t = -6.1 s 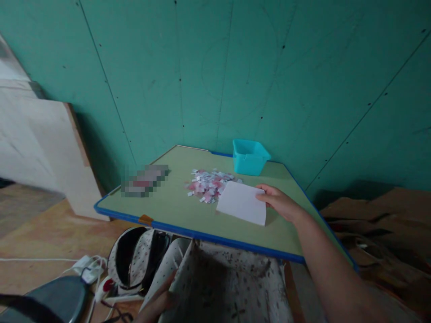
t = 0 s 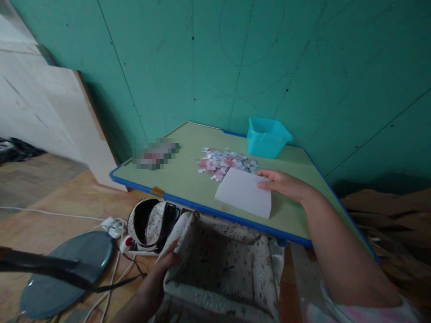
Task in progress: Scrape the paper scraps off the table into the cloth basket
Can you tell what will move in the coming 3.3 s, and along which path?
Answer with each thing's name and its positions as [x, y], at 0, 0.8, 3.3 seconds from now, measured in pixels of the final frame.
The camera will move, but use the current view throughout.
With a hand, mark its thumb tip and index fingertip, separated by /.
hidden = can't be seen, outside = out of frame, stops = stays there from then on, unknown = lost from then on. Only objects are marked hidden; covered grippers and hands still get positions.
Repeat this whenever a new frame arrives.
white plastic scraper: [244, 192] [241, 193] [237, 198]

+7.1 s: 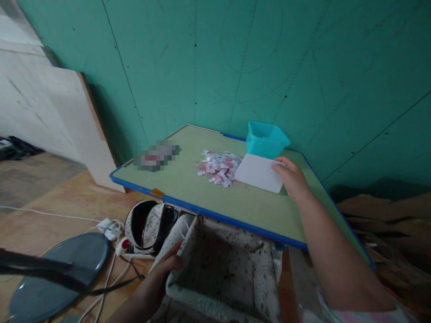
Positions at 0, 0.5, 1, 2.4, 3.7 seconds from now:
white plastic scraper: [259, 173] [261, 180] [268, 174] [267, 187] [252, 186]
right hand: [273, 166]/[273, 164] [273, 168]/[271, 166] [282, 164]/[282, 164] [275, 174]/[274, 173] [264, 177]/[262, 174]

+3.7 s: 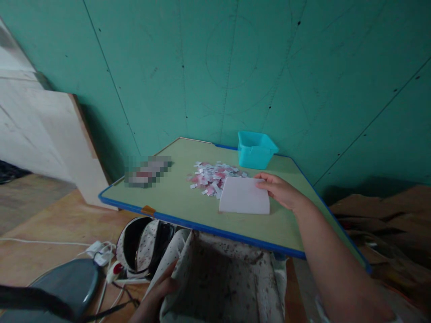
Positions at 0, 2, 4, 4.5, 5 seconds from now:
white plastic scraper: [244, 196] [259, 204] [241, 209] [240, 211] [240, 214]
patterned cloth basket: [222, 281] [223, 290] hidden [217, 279] [217, 281]
right hand: [255, 186]/[253, 182] [262, 189]/[260, 188] [253, 199]/[250, 196] stops

